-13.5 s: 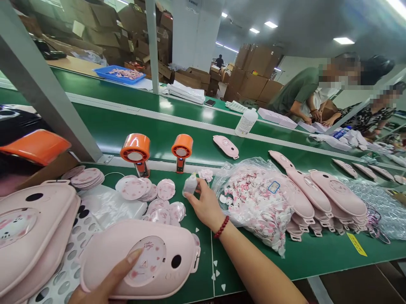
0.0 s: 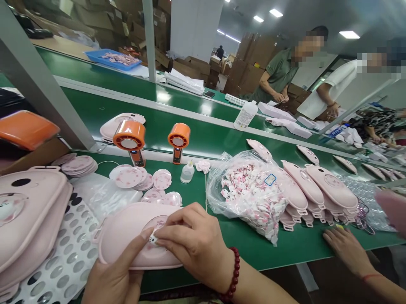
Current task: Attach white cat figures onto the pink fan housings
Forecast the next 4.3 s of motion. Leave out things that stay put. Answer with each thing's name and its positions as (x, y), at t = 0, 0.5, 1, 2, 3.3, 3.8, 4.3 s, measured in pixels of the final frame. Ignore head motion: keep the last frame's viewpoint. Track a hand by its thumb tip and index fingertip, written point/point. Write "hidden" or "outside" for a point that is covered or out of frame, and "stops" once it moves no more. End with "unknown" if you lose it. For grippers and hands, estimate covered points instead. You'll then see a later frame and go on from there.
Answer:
pink oval fan housing: (141, 236) (141, 244) (151, 240) (170, 212) (211, 136) stops
white cat figure: (155, 239) (153, 248) (159, 243) (183, 218) hidden hidden hidden
pink oval fan housing: hidden hidden hidden hidden (176, 93) (152, 222) (150, 246)
left hand: (155, 224)/(141, 208) (155, 231)/(141, 217) (161, 243)/(139, 215) unknown
right hand: (158, 239)/(154, 237) (158, 264)/(150, 244) (170, 237)/(171, 213) (197, 221)/(202, 183) (186, 105)/(188, 104) (156, 255)/(152, 225) (167, 243)/(171, 214)

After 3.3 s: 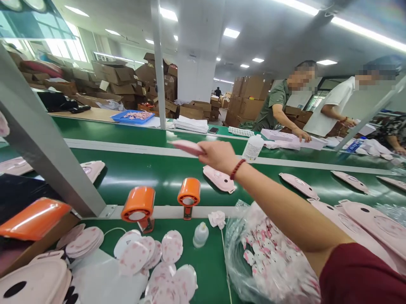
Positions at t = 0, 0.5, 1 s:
pink oval fan housing: (189, 148) outside outside
right hand: (199, 157)/(201, 155) outside outside

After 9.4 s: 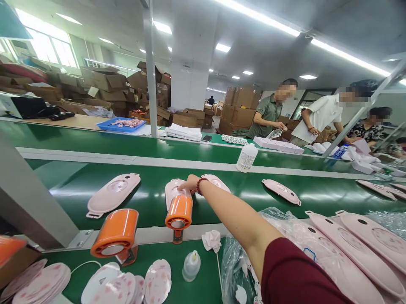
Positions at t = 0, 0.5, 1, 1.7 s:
pink oval fan housing: (177, 193) (175, 237) outside outside

